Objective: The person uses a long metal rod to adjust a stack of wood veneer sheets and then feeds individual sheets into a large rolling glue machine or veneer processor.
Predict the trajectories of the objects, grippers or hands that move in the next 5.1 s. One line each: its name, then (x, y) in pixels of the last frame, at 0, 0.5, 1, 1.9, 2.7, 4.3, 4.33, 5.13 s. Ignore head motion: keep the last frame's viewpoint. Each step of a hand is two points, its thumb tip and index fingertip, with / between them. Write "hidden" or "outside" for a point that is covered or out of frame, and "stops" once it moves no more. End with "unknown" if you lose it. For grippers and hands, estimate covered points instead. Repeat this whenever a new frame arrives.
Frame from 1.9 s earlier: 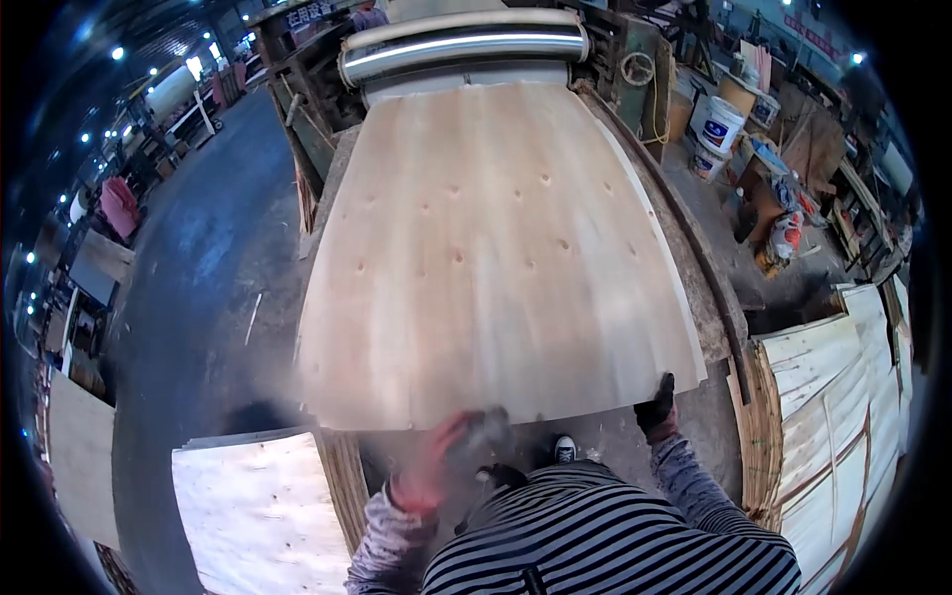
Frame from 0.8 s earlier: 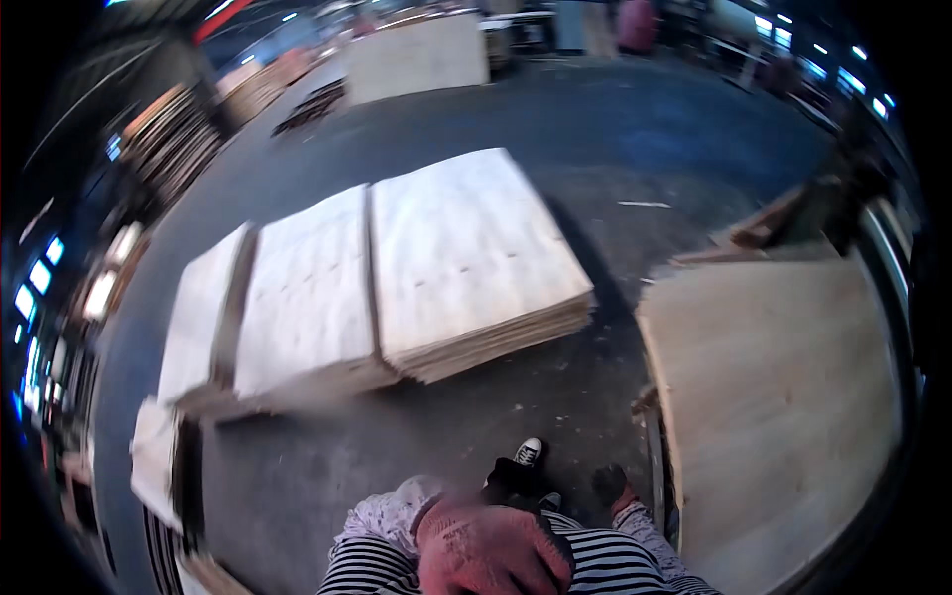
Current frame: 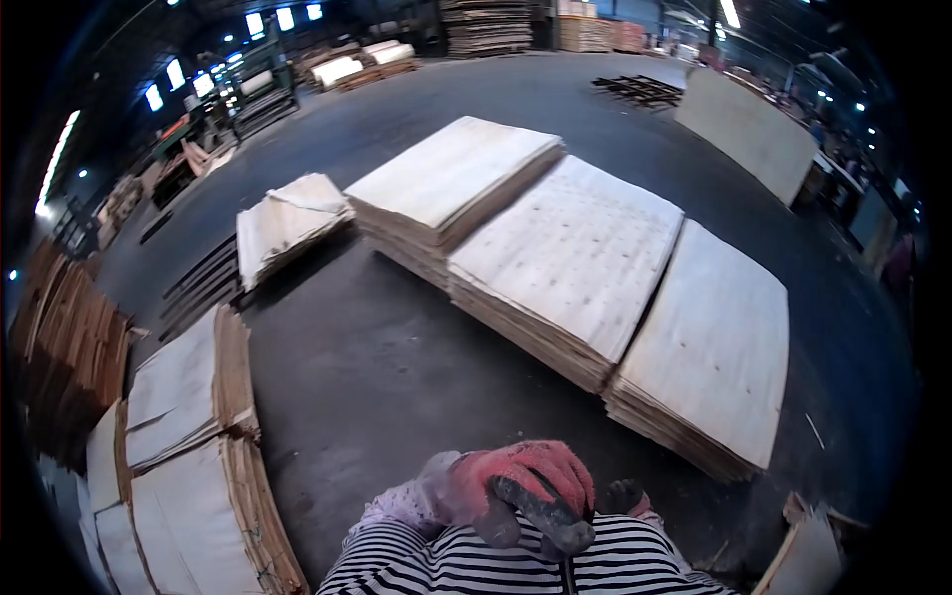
pale plain veneer sheet: (454, 168) (454, 168) (454, 168) (447, 161) (458, 170) (679, 591) outside hidden
left hand: (489, 542)/(558, 513) (329, 325)/(368, 328) (332, 256)/(333, 256) unknown
right hand: (609, 499)/(612, 493) (534, 350)/(539, 355) (454, 256)/(451, 263) (434, 172)/(434, 179) (416, 179)/(427, 190) outside outside unknown

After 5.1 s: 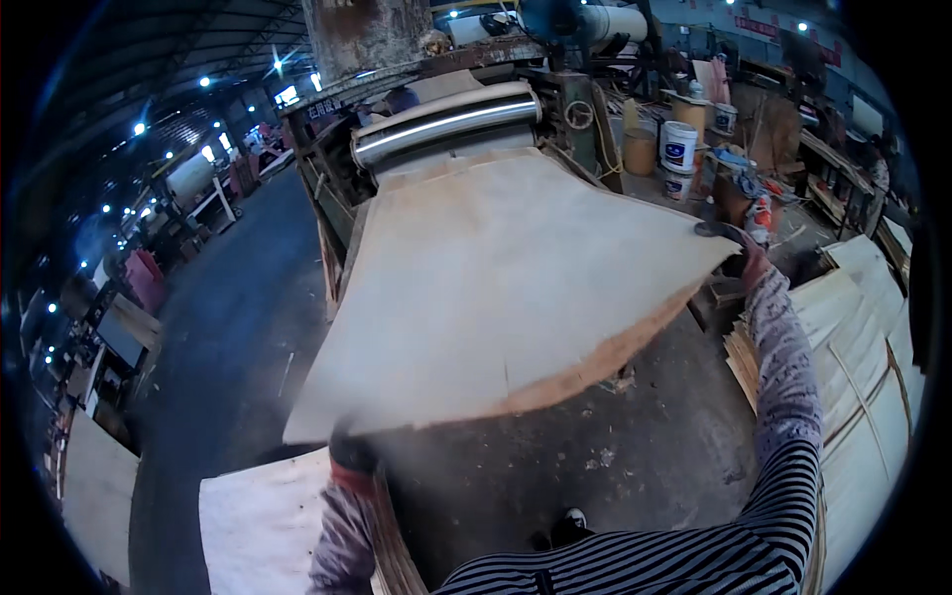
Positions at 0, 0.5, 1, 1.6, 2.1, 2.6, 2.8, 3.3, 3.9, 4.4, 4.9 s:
pale plain veneer sheet: (498, 283) (490, 236) (484, 260) (476, 229) (472, 221) (454, 248) (451, 246) (452, 237) (467, 233) (476, 217) (455, 248)
left hand: (367, 424)/(371, 414) (384, 335)/(393, 329) (385, 339)/(389, 357) (398, 358)/(415, 369) (413, 374)/(400, 352) (349, 366)/(333, 362) (354, 364)/(349, 368) (367, 373)/(353, 366) (374, 395)/(357, 388) (352, 363)/(344, 357) (343, 356)/(353, 367)
right hand: (713, 237)/(699, 225) (648, 239)/(646, 238) (553, 321)/(540, 336) (559, 321)/(539, 333) (550, 308)/(540, 315) (559, 303)/(546, 316) (557, 297)/(549, 310) (564, 297)/(561, 304) (560, 301)/(558, 307) (553, 300)/(551, 304) (551, 312)/(552, 311)

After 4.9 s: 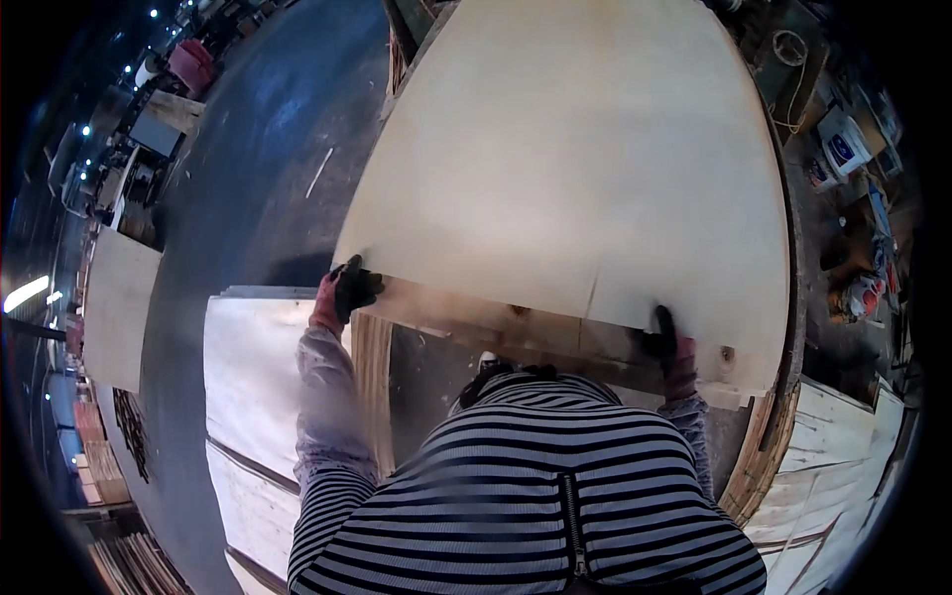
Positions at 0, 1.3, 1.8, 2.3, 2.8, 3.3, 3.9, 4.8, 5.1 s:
pale plain veneer sheet: (573, 149) (502, 109) (589, 90) (593, 93) (597, 85) (596, 71) (622, 38) outside outside
left hand: (352, 262)/(366, 271) (403, 274)/(412, 277) (389, 277)/(391, 269) (385, 274)/(389, 268) (402, 288)/(395, 271) (385, 273)/(387, 266) (387, 280)/(392, 271) (390, 295)/(386, 274) (386, 293)/(383, 277)
right hand: (655, 320)/(655, 309) (650, 305)/(636, 311) (637, 314)/(637, 301) (629, 319)/(644, 298) (627, 294)/(637, 275) (631, 281)/(612, 271) (642, 254)/(601, 259) (671, 77)/(658, 73) (655, 61)/(646, 63)

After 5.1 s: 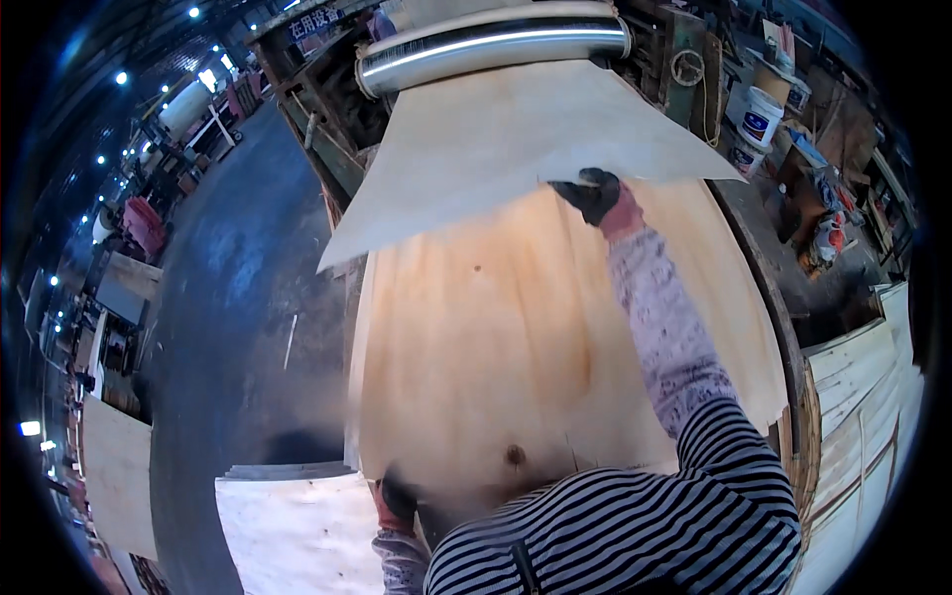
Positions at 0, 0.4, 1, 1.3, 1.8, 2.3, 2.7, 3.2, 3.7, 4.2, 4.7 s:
tan veneer sheet with dark knots: (528, 327) (548, 326) (545, 289) (554, 221) (507, 157) (503, 165) (503, 165) hidden hidden hidden hidden
gray-streaked veneer sheet: hidden hidden (516, 452) (516, 452) (516, 452) (524, 327) (547, 281) (549, 219) (519, 156) (502, 178) (502, 178)
gray-streaked veneer sheet: hidden hidden hidden hidden hidden (516, 462) (516, 462) (516, 462) (544, 347) (537, 335) (558, 270)
left hand: (407, 475)/(399, 460) (400, 443)/(401, 430) (369, 422)/(376, 409) (384, 460)/(377, 447) (397, 481)/(383, 462) (369, 436)/(360, 414) (359, 447)/(345, 427) (403, 470)/(390, 449) (396, 493)/(388, 472) (332, 419)/(352, 408) (397, 463)/(379, 443)
right hand: (588, 172)/(579, 176) (605, 327)/(579, 327) (650, 376)/(632, 366) (678, 300)/(660, 277) (643, 179)/(624, 162) (593, 333)/(561, 341) (637, 413)/(610, 407) (645, 293)/(639, 266) (608, 155)/(597, 159) (604, 435)/(575, 454) (654, 399)/(637, 387)

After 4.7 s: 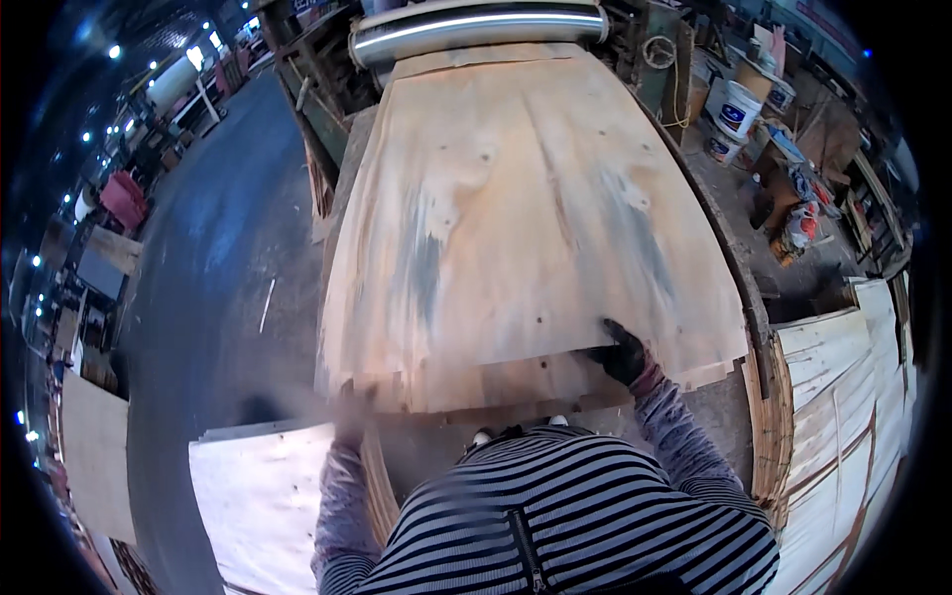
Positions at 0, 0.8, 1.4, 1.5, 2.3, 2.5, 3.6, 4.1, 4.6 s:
gray-streaked veneer sheet: (521, 201) (510, 98) (491, 73) (491, 73) hidden hidden hidden hidden hidden
gray-streaked veneer sheet: (513, 384) (513, 384) (515, 230) (515, 216) (507, 147) (488, 124) (458, 70) hidden hidden
tan veneer sheet with ringed knots: hidden hidden (464, 390) (464, 390) (464, 390) (464, 390) (479, 230) (510, 185) (493, 115)
tan veneer sheet with one large knot: hidden hidden hidden hidden hidden hidden (469, 404) (469, 404) (508, 300)
left hand: (366, 399)/(350, 380) (351, 406)/(363, 392) (396, 370)/(389, 363) (370, 351)/(378, 354) (369, 380)/(359, 362) (377, 401)/(355, 385) (303, 340)/(282, 321) (366, 382)/(353, 369) (364, 397)/(369, 382)
right hand: (614, 323)/(597, 314) (593, 127)/(585, 129) (562, 343)/(535, 340) (550, 384)/(526, 401) (613, 206)/(599, 201) (582, 169)/(566, 166) (563, 371)/(531, 390) (615, 281)/(600, 272) (568, 159)/(560, 164)

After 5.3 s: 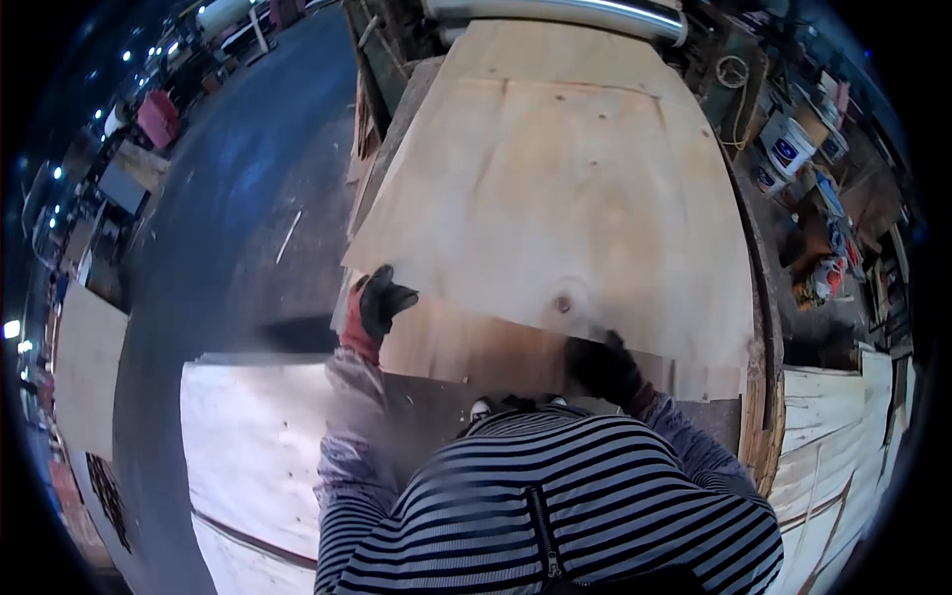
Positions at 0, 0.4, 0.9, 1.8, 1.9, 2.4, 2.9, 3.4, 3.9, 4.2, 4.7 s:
tan veneer sheet with one large knot: (558, 201) (557, 166) (593, 93) (600, 10) (600, 10) (600, 10) hidden hidden hidden hidden hidden
pinkish veneer sheet with small knots: (483, 345) (483, 345) (483, 345) (578, 179) (576, 173) (579, 160) (616, 179) (606, 199) (581, 133) (546, 103) (544, 60)
whitish veneer sheet with small knots: hidden hidden hidden (670, 374) (670, 374) (670, 374) (670, 374) (670, 374) (670, 374) (670, 374) (532, 238)
left hand: (381, 276)/(396, 284) (376, 348)/(369, 337) (337, 360)/(330, 342) (406, 286)/(415, 282) (401, 289)/(412, 285) (439, 339)/(464, 344) (570, 152)/(565, 125) (589, 219)/(594, 204) (384, 447)/(392, 440) (378, 399)/(374, 379) (382, 323)/(374, 315)
right hand: (594, 342)/(572, 340) (641, 286)/(632, 277) (635, 195)/(630, 177) (580, 346)/(552, 355) (602, 333)/(577, 333) (593, 324)/(602, 298) (635, 426)/(640, 410) (631, 431)/(638, 418) (604, 291)/(615, 272) (608, 166)/(600, 164) (603, 266)/(583, 260)

